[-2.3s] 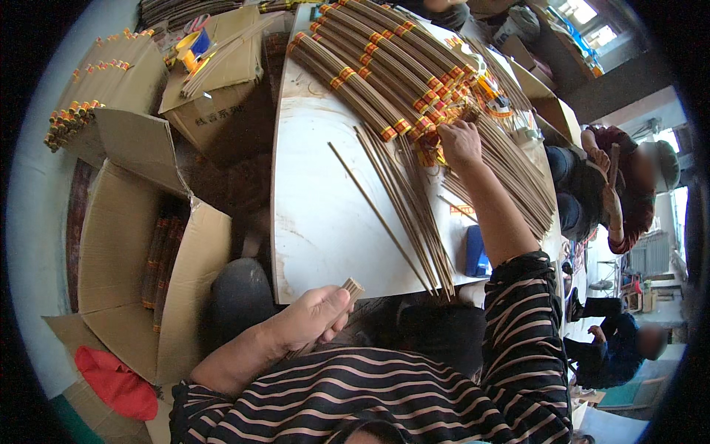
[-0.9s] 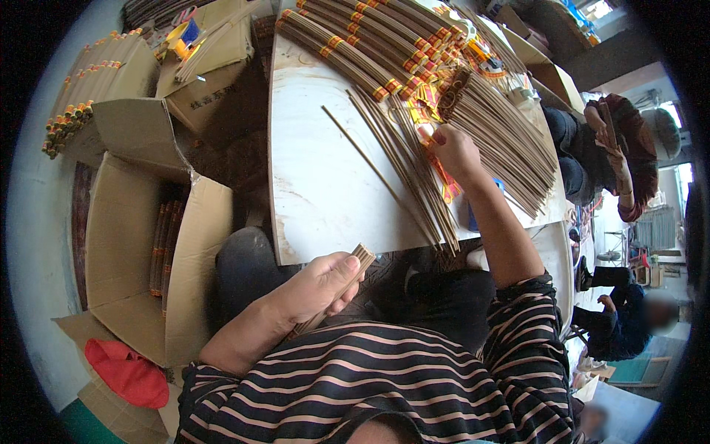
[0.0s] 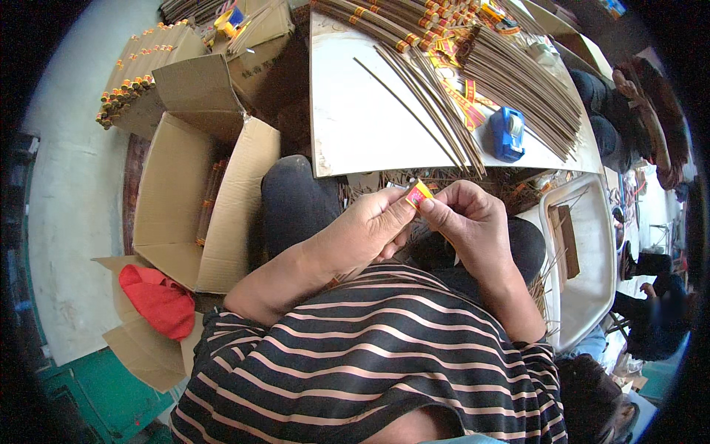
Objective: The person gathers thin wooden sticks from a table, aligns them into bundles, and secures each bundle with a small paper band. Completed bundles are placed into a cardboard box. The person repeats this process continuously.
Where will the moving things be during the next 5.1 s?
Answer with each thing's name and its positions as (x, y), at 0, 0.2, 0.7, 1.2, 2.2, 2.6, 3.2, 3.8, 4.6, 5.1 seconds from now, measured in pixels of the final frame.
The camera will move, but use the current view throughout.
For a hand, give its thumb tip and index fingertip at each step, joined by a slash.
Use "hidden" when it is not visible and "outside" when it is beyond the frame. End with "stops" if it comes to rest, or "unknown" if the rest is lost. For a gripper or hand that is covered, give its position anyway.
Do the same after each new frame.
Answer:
bundle of thin wooden sticks: (353, 272) (354, 277) (363, 276) (373, 275) hidden hidden (397, 295) (405, 295) (392, 275) (383, 284)
red and yellow paper band: (418, 195) (422, 201) (426, 200) (430, 206) (432, 200) (451, 229) (465, 269) (470, 280) (444, 209) (450, 225)
left hand: (413, 197)/(423, 216) (413, 198)/(426, 223) (415, 199)/(422, 231) (418, 201)/(425, 232) (438, 216)/(443, 231) (452, 238)/(446, 267) (452, 245)/(454, 277) (462, 250)/(460, 278) (438, 216)/(440, 239) (439, 213)/(449, 244)
right hand: (423, 203)/(431, 211) (426, 210)/(435, 217) (426, 215)/(439, 219) (426, 220)/(444, 213) (445, 228)/(437, 209) (456, 249)/(447, 222) (466, 271)/(458, 253) (475, 283)/(466, 277) (444, 225)/(450, 224) (447, 243)/(445, 203)

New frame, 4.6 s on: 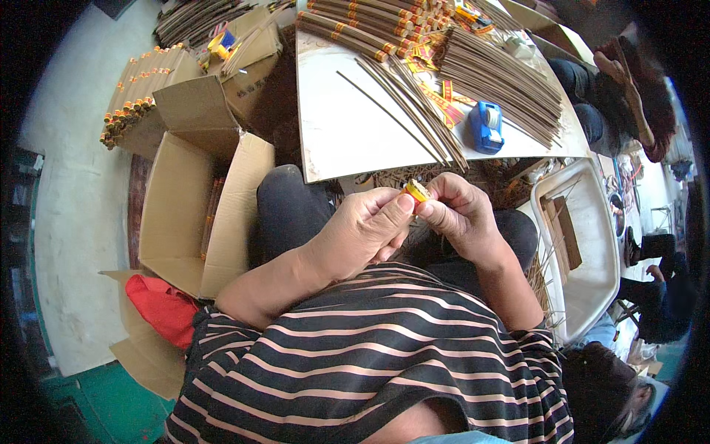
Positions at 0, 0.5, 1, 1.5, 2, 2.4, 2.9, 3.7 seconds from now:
bundle of thin wooden sticks: (372, 258) (363, 265) (367, 264) (384, 250) (435, 148) (443, 141) stops
red and yellow paper band: (416, 193) (422, 206) (428, 205) (459, 203) (493, 86) (491, 91) stops
piece of clear tape: hidden hidden hidden hidden (488, 133) (489, 137) (492, 146) (488, 152)
left hand: (407, 198)/(416, 222) (407, 195)/(424, 225) (429, 214)/(433, 223) (460, 208)/(453, 227) (495, 82)/(492, 100) stops
right hand: (416, 207)/(425, 209) (420, 224)/(417, 188) (429, 228)/(434, 200) (456, 229)/(466, 200) (493, 136)/(493, 144) (489, 136)/(488, 142) (497, 153)/(496, 157) (488, 151)/(489, 158)

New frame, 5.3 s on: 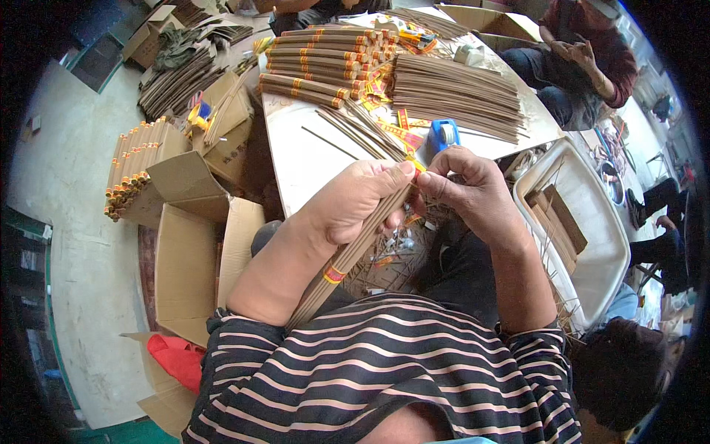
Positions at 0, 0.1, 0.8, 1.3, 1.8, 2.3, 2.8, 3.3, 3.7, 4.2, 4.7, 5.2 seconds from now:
bundle of thin wooden sticks: (349, 255) (350, 256) (353, 266) (363, 267) (365, 269) (357, 271) (364, 271) (358, 270) (298, 224) (274, 148) (421, 152) (321, 224)
red and yellow paper band: (415, 166) (415, 167) (405, 185) (410, 196) (412, 201) (404, 186) (402, 183) (407, 195) (321, 92) (211, 112) (311, 232) (376, 324)
left hand: (404, 162)/(419, 186) (404, 163)/(420, 187) (388, 175)/(414, 188) (387, 176)/(420, 162) (390, 180)/(422, 161) (393, 183)/(411, 200) (387, 174)/(415, 197) (379, 171)/(419, 165) (276, 97)/(359, 66) (231, 86)/(235, 102) (291, 190)/(308, 180) (263, 136)/(277, 133)
right hand: (419, 178)/(428, 186) (421, 178)/(431, 185) (404, 196)/(421, 194) (408, 208)/(410, 188) (415, 205)/(406, 199) (410, 196)/(402, 172) (399, 182)/(407, 177) (418, 200)/(412, 172) (420, 155)/(410, 142) (365, 211)/(356, 214) (385, 149)/(389, 150) (333, 260)/(345, 255)

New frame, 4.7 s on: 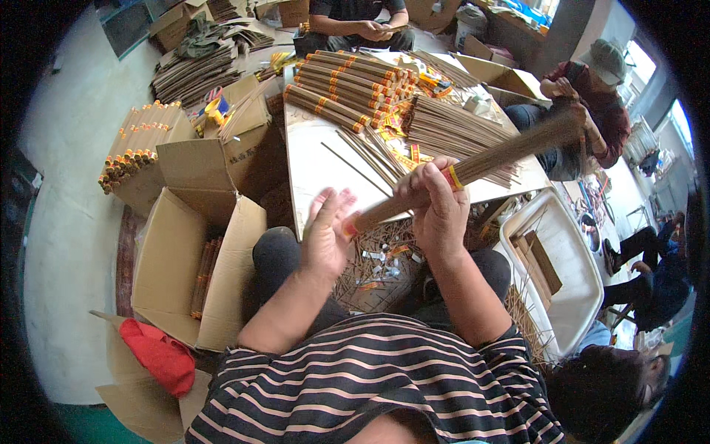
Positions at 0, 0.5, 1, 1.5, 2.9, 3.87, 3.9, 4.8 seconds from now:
bundle of thin wooden sticks: (457, 175) (362, 221) (370, 216) (359, 161) (362, 262) (336, 273) (335, 275) (342, 299)
red and yellow paper band: (351, 228) (400, 317) (392, 305) (346, 206) hidden hidden hidden hidden
red and yellow paper band: hidden hidden hidden hidden hidden (402, 180) (398, 195) (395, 241)
left hand: (328, 190)/(338, 187) (343, 130)/(349, 132) (378, 130)/(375, 118) (395, 115)/(383, 77) (396, 251)/(389, 248) (378, 234)/(373, 235) (380, 236)/(375, 236) (398, 254)/(397, 245)
right hand: (430, 168)/(431, 170) (358, 261)/(366, 259) (347, 232)/(355, 225) (338, 184)/(338, 181) (379, 210)/(385, 218) (404, 171)/(403, 176) (397, 193)/(397, 201) (390, 236)/(397, 242)

